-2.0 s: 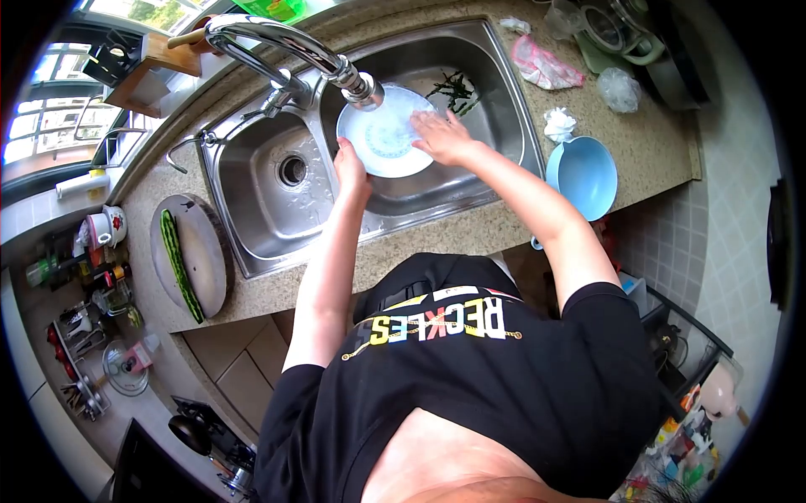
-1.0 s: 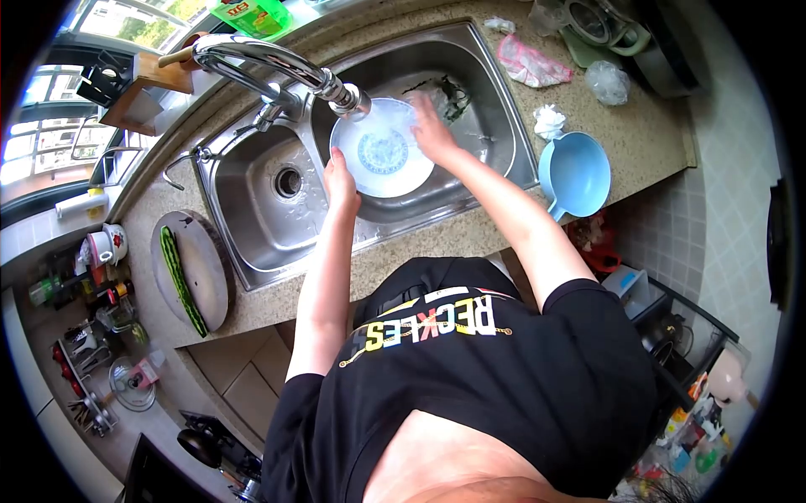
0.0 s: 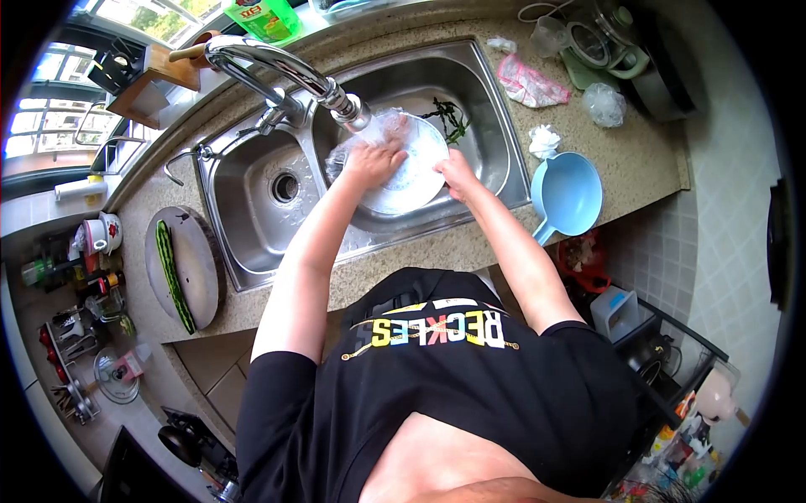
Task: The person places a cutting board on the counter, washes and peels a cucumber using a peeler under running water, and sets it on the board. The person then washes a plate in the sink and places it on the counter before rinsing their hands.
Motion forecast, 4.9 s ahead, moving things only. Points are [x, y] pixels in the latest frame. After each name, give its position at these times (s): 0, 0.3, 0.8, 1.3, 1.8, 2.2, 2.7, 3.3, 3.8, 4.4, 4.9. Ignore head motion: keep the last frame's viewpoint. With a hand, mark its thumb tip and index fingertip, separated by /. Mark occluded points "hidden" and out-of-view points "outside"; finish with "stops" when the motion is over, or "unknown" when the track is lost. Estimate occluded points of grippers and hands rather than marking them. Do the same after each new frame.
white plate with blue pattern: [401, 165] [407, 148] [417, 138] [403, 147] [411, 150] [378, 146] [400, 143] [391, 136] [396, 145] [377, 149] [368, 144]
left hand: [402, 159]/[397, 139] [392, 165]/[367, 144] [421, 191]/[419, 175] [359, 149]/[371, 150] [367, 152]/[380, 154] [340, 155]/[352, 158] [355, 150]/[369, 150] [343, 148]/[359, 149] [346, 151]/[361, 151] [338, 156]/[348, 154] [328, 160]/[341, 158]
right hand: [433, 167]/[424, 156] [441, 151]/[434, 143] [453, 148]/[448, 137] [435, 147]/[432, 139] [373, 144]/[385, 114] [408, 164]/[409, 140] [361, 161]/[360, 139] [362, 174]/[354, 156] [355, 168]/[355, 141] [404, 152]/[404, 128] [381, 183]/[384, 180]

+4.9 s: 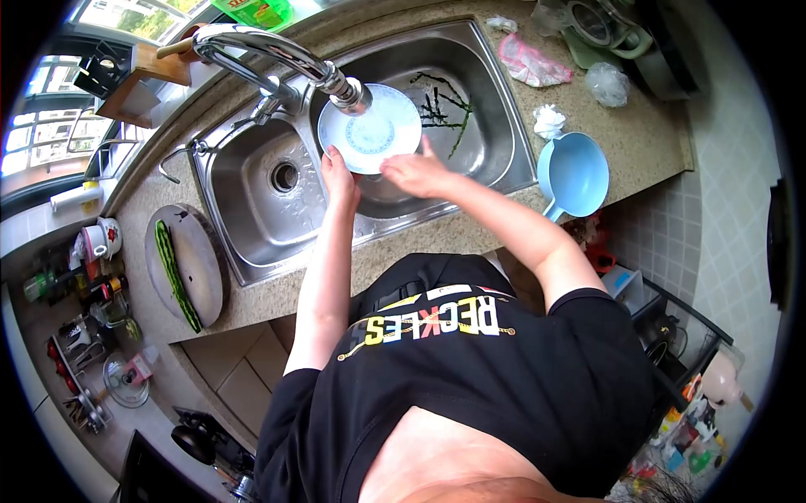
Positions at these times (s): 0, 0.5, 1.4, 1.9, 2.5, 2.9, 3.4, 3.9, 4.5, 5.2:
white plate with blue pattern: [369, 128] [396, 134] [386, 128] [414, 132] [392, 130] [423, 112] [390, 143] [403, 122] [392, 145] [455, 129]
left hand: [328, 146]/[341, 144] [351, 145]/[367, 143] [340, 138]/[353, 133] [375, 130]/[383, 129] [351, 131]/[359, 132] [391, 103]/[390, 104] [358, 157]/[359, 146] [369, 138]/[368, 129] [296, 144]/[293, 136] [244, 97]/[238, 99]
right hand: [384, 168]/[387, 164] [381, 128]/[389, 100] [424, 127]/[424, 115] [447, 148]/[446, 138] [430, 141]/[430, 129] [453, 136]/[450, 125] [427, 155]/[428, 136] [442, 125]/[444, 112] [422, 135]/[420, 127] [484, 124]/[477, 113]

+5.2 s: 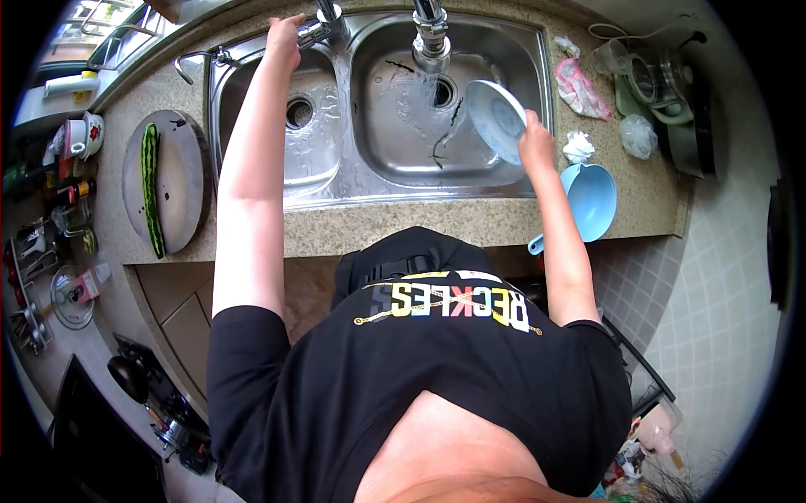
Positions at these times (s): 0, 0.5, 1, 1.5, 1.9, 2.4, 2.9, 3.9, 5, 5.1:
white plate with blue pattern: [499, 122] [467, 145] [430, 166] [368, 185] [244, 261] [183, 225] [114, 183] [132, 274] [125, 311] [125, 311]
left hand: [299, 14]/[289, 15] [340, 87]/[309, 65] [397, 184]/[398, 153] [313, 197]/[310, 185] [211, 252]/[200, 247] [157, 228]/[149, 223] [115, 220]/[117, 212] [135, 289]/[138, 284] [129, 319]/[132, 316] [128, 318]/[131, 315]
right hand: [528, 128]/[524, 116] [509, 144]/[496, 125] [484, 155]/[456, 145] [441, 187]/[456, 131] [388, 187]/[389, 172] [318, 149]/[322, 132] [310, 162]/[311, 149] [141, 208]/[140, 200] [107, 172]/[111, 152] [108, 178]/[109, 156]

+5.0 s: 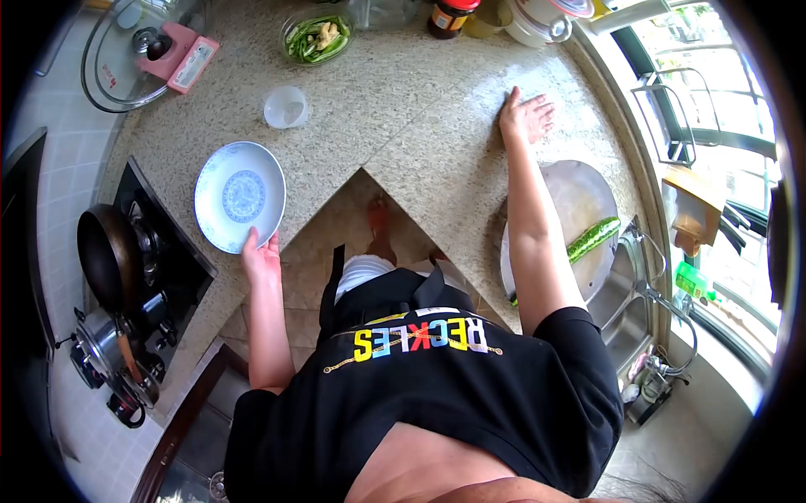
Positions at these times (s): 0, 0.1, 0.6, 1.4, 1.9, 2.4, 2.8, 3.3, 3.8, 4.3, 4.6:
white plate with blue pattern: [241, 197] [241, 197] [245, 187] [242, 179] stops
left hand: [251, 227]/[253, 221] [252, 225]/[254, 220] [255, 216]/[257, 211] [252, 208]/[255, 204] [250, 208]/[265, 211] [255, 221]/[282, 236] [340, 216]/[359, 228] [391, 192]/[408, 205] [396, 195]/[412, 211] [395, 199]/[410, 215] [391, 201]/[406, 215]
right hand: [517, 90]/[550, 99] [504, 90]/[537, 89] [397, 108]/[426, 76] [374, 102]/[383, 61] [390, 164]/[382, 123] [333, 139]/[314, 113] unknown

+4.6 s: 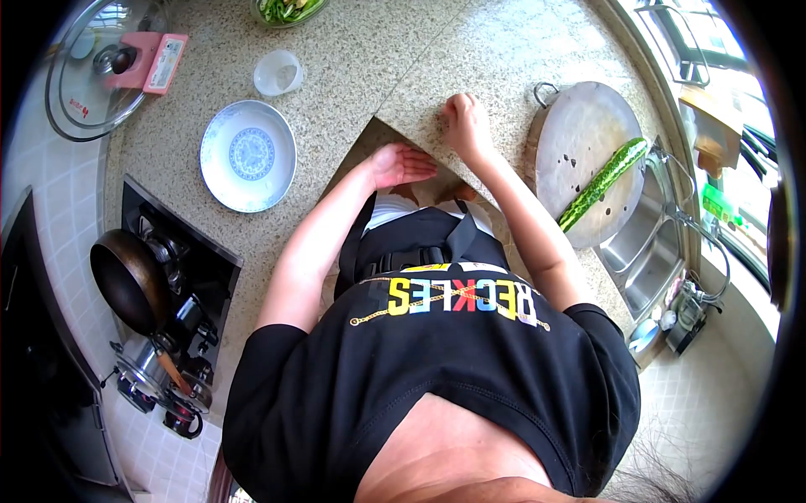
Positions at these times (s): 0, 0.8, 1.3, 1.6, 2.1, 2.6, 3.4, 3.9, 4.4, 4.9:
left hand: [411, 146]/[429, 158] [408, 147]/[427, 157] [405, 151]/[426, 161] [431, 163]/[436, 181] [486, 170]/[477, 132] [512, 199]/[508, 174] [544, 226]/[540, 209] [604, 274]/[601, 265] [648, 301]/[643, 301] [651, 299]/[651, 299]
right hand: [450, 111]/[452, 108] [443, 120]/[441, 111] [509, 112]/[504, 114] [531, 142]/[528, 143] [558, 194]/[555, 195] [614, 275]/[612, 274] [636, 299]/[634, 298] [640, 335]/[638, 333] [637, 345]/[637, 344] [639, 358]/[638, 358]

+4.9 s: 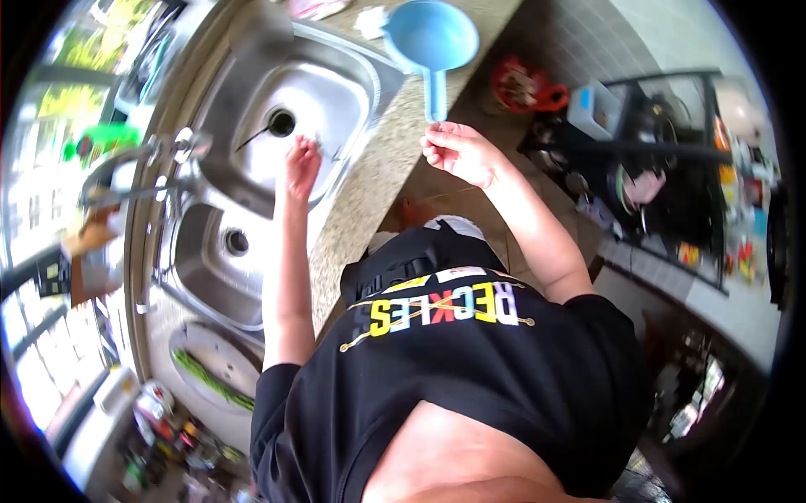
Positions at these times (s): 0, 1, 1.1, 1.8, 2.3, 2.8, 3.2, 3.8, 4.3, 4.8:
chrome faucet lever handle: [170, 207] [170, 207] [170, 207] [170, 207] [170, 207] [170, 207] [170, 207] [165, 219] [164, 220] [162, 227]
left hand: [299, 141]/[299, 139] [318, 107]/[319, 106] [317, 106]/[318, 106] [324, 111]/[325, 112] [326, 120]/[328, 118] [314, 114]/[313, 114] [269, 177]/[268, 171] [136, 223]/[133, 218] [163, 220]/[161, 212] [217, 127]/[228, 126]
right hand: [433, 134]/[430, 138] [546, 68]/[544, 67] [546, 69]/[544, 68] [538, 66]/[537, 72] [526, 73]/[532, 75] [573, 61]/[551, 57] [580, 13]/[564, 6] [274, 139]/[270, 148] [215, 138]/[216, 144] [236, 119]/[243, 108]

